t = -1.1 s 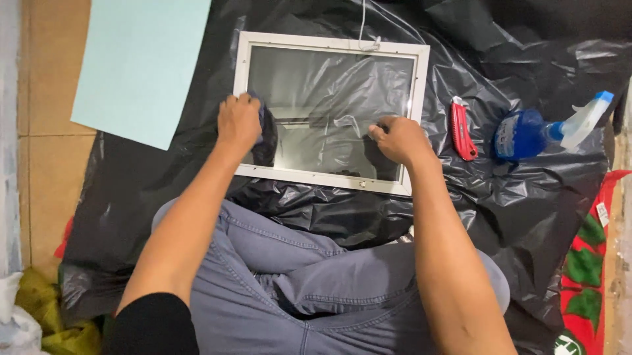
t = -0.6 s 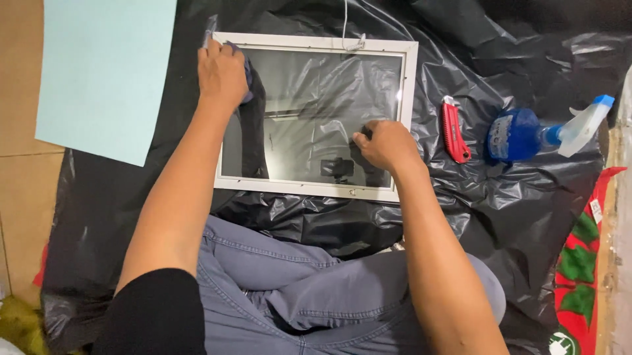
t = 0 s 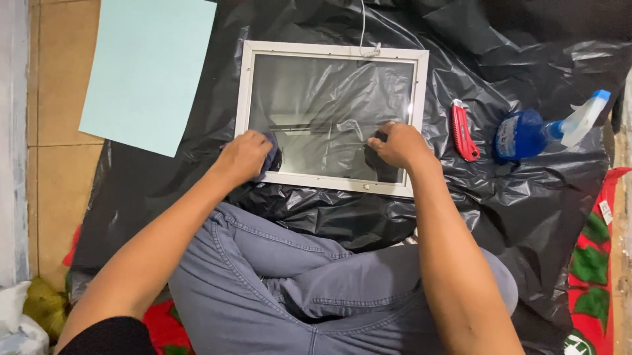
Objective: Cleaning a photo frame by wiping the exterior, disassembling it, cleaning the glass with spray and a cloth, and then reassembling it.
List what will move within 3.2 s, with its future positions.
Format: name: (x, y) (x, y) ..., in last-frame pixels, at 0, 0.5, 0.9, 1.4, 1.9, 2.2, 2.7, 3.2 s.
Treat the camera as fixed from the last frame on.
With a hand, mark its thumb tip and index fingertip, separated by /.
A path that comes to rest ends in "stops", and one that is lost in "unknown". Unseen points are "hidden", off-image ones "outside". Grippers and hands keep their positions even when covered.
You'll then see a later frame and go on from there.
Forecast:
dark blue cloth: (263, 155) (283, 77) (290, 150) (309, 112) (324, 114) (321, 171) (347, 99) (344, 146)
left hand: (265, 148)/(268, 148) (285, 74)/(290, 70) (294, 146)/(295, 142) (311, 104)/(313, 101) (325, 107)/(327, 105) (328, 170)/(329, 168) (349, 85)/(347, 83) (347, 138)/(346, 135)

